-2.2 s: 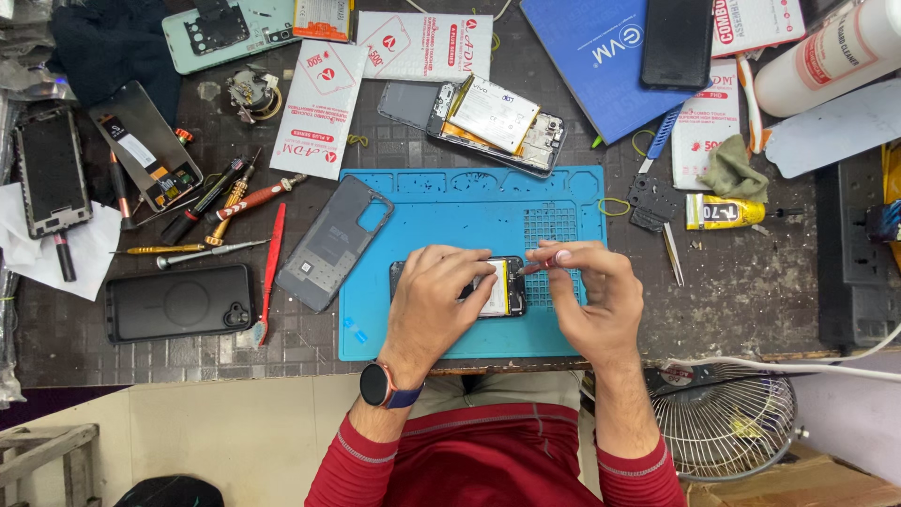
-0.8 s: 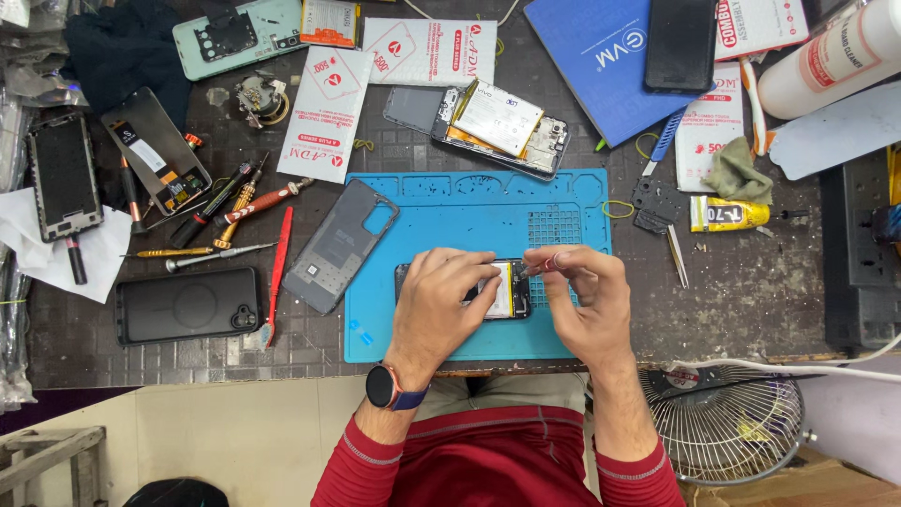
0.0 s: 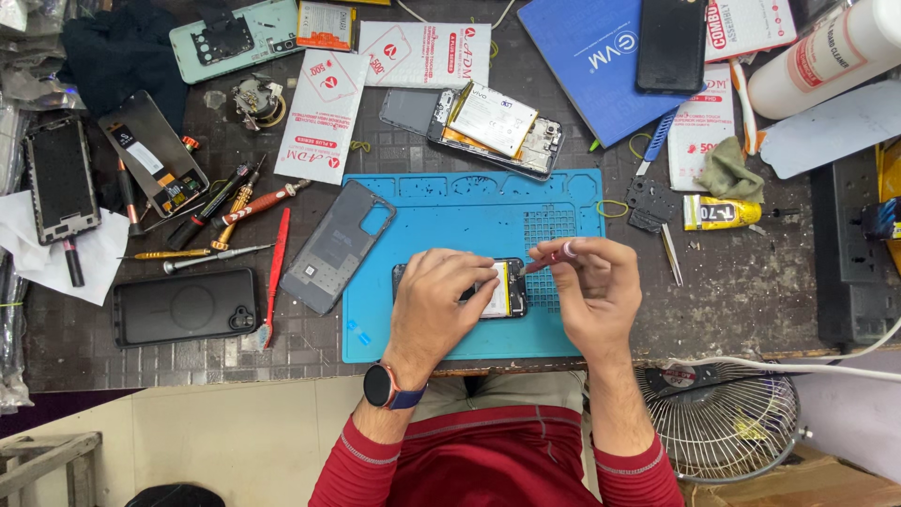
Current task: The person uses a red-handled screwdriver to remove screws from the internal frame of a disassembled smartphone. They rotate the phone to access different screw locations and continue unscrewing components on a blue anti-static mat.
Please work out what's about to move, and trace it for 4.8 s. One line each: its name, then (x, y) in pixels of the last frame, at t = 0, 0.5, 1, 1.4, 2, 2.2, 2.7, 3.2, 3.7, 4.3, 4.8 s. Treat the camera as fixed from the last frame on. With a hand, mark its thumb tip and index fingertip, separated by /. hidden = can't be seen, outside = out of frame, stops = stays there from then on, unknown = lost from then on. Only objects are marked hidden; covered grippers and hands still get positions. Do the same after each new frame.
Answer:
red-handled precision screwdriver: (548, 259) (566, 249) (549, 246) (533, 255) (527, 254) (529, 251) (531, 250) (536, 249) stops
right hand: (556, 263)/(575, 245) (573, 250)/(605, 235) (551, 252)/(583, 235) (534, 262)/(545, 247) (512, 257)/(540, 242) (524, 255)/(540, 239) (525, 253)/(541, 243) (531, 253)/(552, 237) (531, 254)/(550, 240) (544, 248)/(561, 234) (544, 251)/(554, 237)

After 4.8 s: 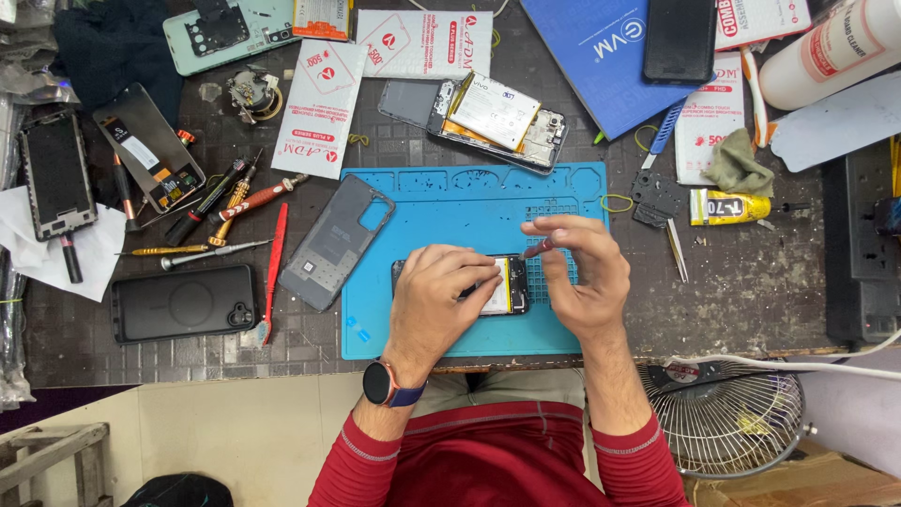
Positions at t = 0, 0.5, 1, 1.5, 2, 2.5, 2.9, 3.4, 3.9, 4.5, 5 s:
right hand: (545, 249)/(555, 235) (524, 262)/(553, 244) (532, 252)/(556, 239) (540, 249)/(559, 232) (540, 247)/(580, 227) (532, 248)/(571, 227) (522, 256)/(549, 235) (528, 252)/(540, 234) (534, 253)/(553, 237) (528, 254)/(553, 242) (543, 252)/(564, 237)

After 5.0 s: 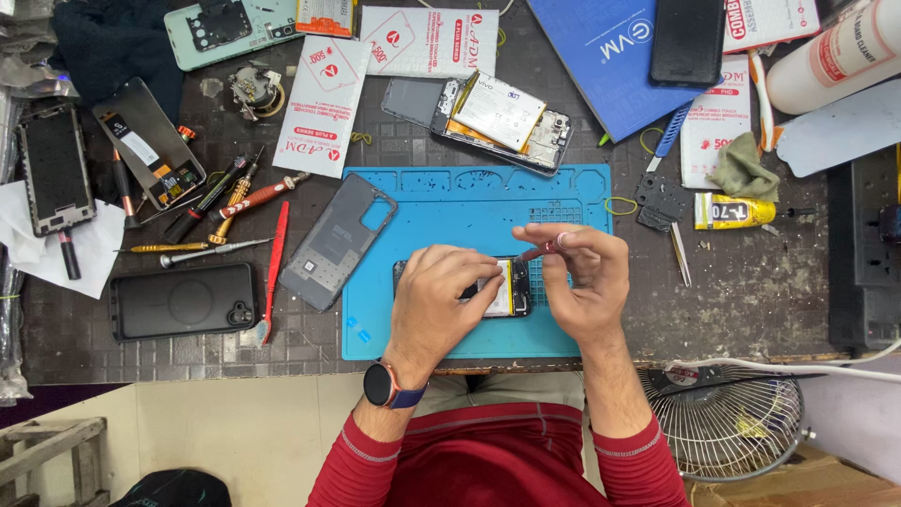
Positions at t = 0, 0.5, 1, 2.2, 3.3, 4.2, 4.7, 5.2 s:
red-handled precision screwdriver: (541, 249) (541, 256) (538, 250) (555, 235) (553, 244) (554, 276) (548, 287) (548, 292)
right hand: (544, 254)/(566, 239) (531, 257)/(563, 248) (544, 253)/(563, 236) (565, 233)/(595, 213) (566, 241)/(600, 221) (559, 271)/(589, 258) (531, 288)/(561, 280) (539, 304)/(573, 288)

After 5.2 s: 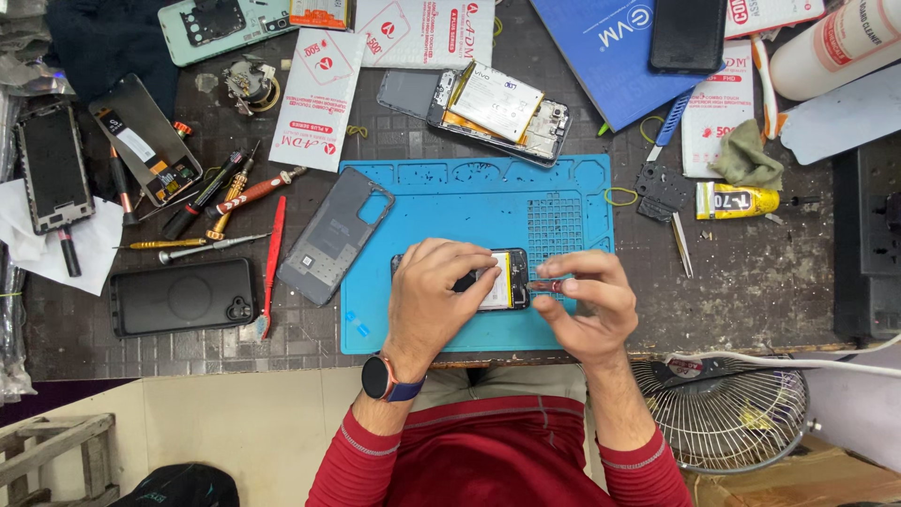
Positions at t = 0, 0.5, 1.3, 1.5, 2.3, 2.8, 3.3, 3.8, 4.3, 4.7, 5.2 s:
red-handled precision screwdriver: (546, 286) (546, 286) (549, 281) (551, 285) (551, 281) (553, 278) (572, 266) (564, 262) (583, 269) (682, 284) (682, 281)
left hand: (492, 271)/(488, 267) (494, 273)/(489, 269) (494, 276)/(489, 270) (494, 275)/(491, 271) (493, 274)/(491, 268) (496, 276)/(494, 268) (500, 279)/(498, 271) (501, 279)/(496, 273) (496, 280)/(495, 274) (510, 275)/(510, 265) (606, 266)/(609, 257)
right hand: (537, 299)/(571, 282) (540, 287)/(563, 280) (550, 285)/(574, 271) (544, 285)/(579, 278) (546, 283)/(575, 271) (554, 289)/(582, 272) (579, 268)/(618, 244) (573, 261)/(611, 241) (592, 269)/(634, 257) (698, 282)/(746, 289) (698, 279)/(743, 283)

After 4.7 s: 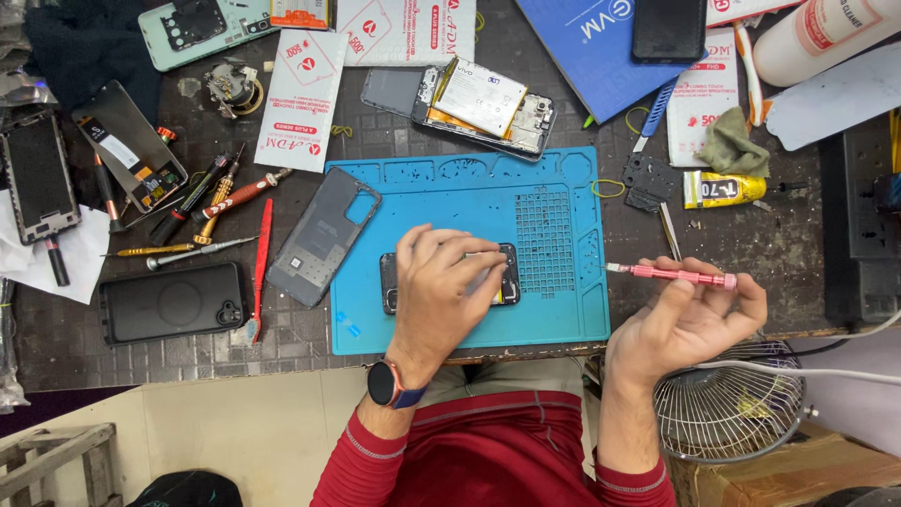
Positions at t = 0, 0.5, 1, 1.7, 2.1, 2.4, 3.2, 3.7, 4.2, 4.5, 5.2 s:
red-handled precision screwdriver: (672, 275) (672, 271) (671, 273) (567, 294) (559, 297) (539, 310) (550, 293) (537, 296) stops
left hand: (498, 270)/(498, 260) (596, 259)/(599, 249) (597, 259)/(602, 248) (468, 222)/(464, 217) (466, 221)/(464, 216) (465, 222)/(463, 217) (466, 220)/(464, 217) (467, 220)/(465, 217) stops
right hand: (688, 272)/(736, 278) (688, 269)/(734, 272) (685, 272)/(732, 271) (566, 300)/(612, 289) (555, 300)/(597, 290) (515, 312)/(547, 312) (540, 294)/(582, 287) (536, 295)/(550, 289) (541, 302)/(561, 289) (535, 302)/(557, 294) (534, 301)/(565, 289)

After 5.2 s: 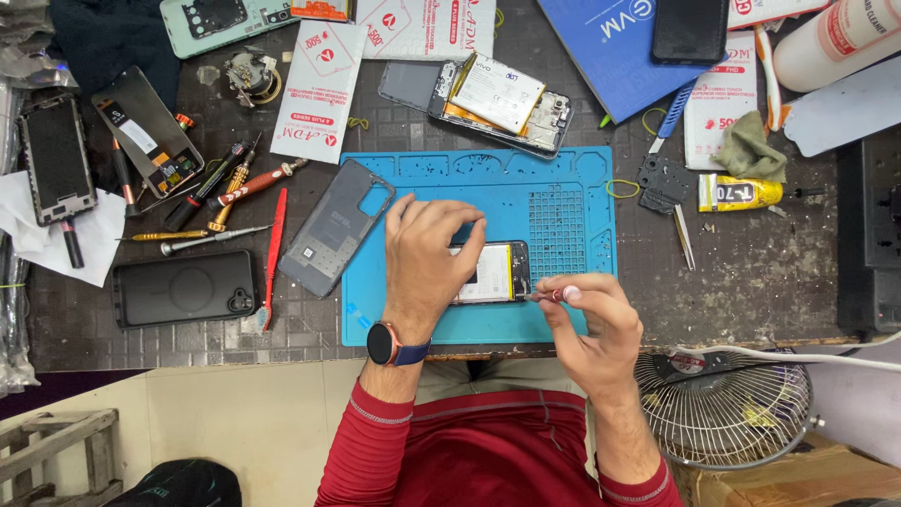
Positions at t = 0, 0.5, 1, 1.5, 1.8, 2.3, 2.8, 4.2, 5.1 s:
red-handled precision screwdriver: (549, 296) (551, 295) (556, 297) (557, 292) (554, 301) (555, 298) (555, 300) (519, 301) (519, 298)
right hand: (542, 300)/(574, 289) (546, 306)/(578, 289) (541, 299)/(588, 289) (555, 297)/(584, 280) (548, 306)/(577, 299) (560, 304)/(585, 290) (546, 302)/(583, 295) (522, 309)/(536, 300) (520, 304)/(534, 295)

